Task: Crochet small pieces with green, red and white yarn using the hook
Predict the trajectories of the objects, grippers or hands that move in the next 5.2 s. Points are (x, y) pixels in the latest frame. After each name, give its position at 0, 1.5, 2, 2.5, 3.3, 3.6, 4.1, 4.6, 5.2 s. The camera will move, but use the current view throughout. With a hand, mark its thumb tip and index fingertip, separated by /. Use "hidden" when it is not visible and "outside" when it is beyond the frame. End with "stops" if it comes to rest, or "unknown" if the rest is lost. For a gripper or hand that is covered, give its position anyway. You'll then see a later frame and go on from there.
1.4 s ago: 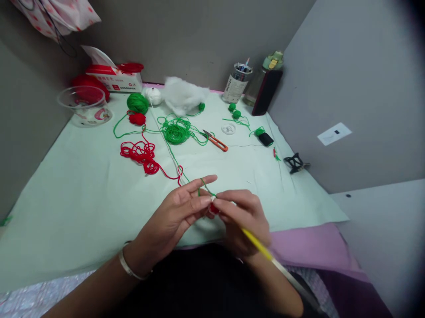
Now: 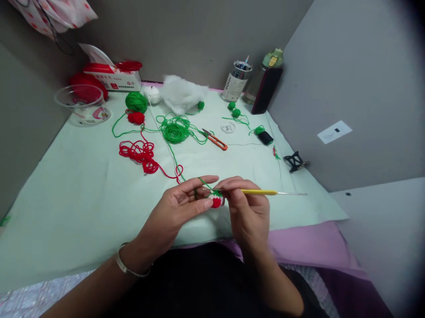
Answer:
yellow-handled crochet hook: (259, 192) (253, 241) (242, 252) (244, 258) (246, 252) (245, 252) (247, 246) (269, 197) (240, 226)
small red, white and green crochet piece: (216, 200) (203, 198) (198, 202) (199, 201) (200, 194) (204, 194) (205, 194) (202, 197) (206, 206)
green yarn strand: (202, 181) (197, 177) (190, 176) (188, 173) (181, 164) (185, 164) (187, 169) (190, 172) (199, 181)
left hand: (217, 200)/(217, 178) (202, 183)/(211, 172) (196, 183)/(207, 179) (192, 181)/(203, 175) (196, 176)/(197, 164) (205, 190)/(202, 162) (208, 189)/(202, 164) (205, 191)/(205, 169) (212, 192)/(214, 176)
right hand: (231, 189)/(222, 189) (216, 211)/(207, 202) (211, 217)/(199, 214) (214, 217)/(200, 214) (218, 215)/(202, 208) (217, 213)/(203, 207) (214, 208)/(203, 198) (238, 194)/(226, 195) (217, 201)/(206, 192)

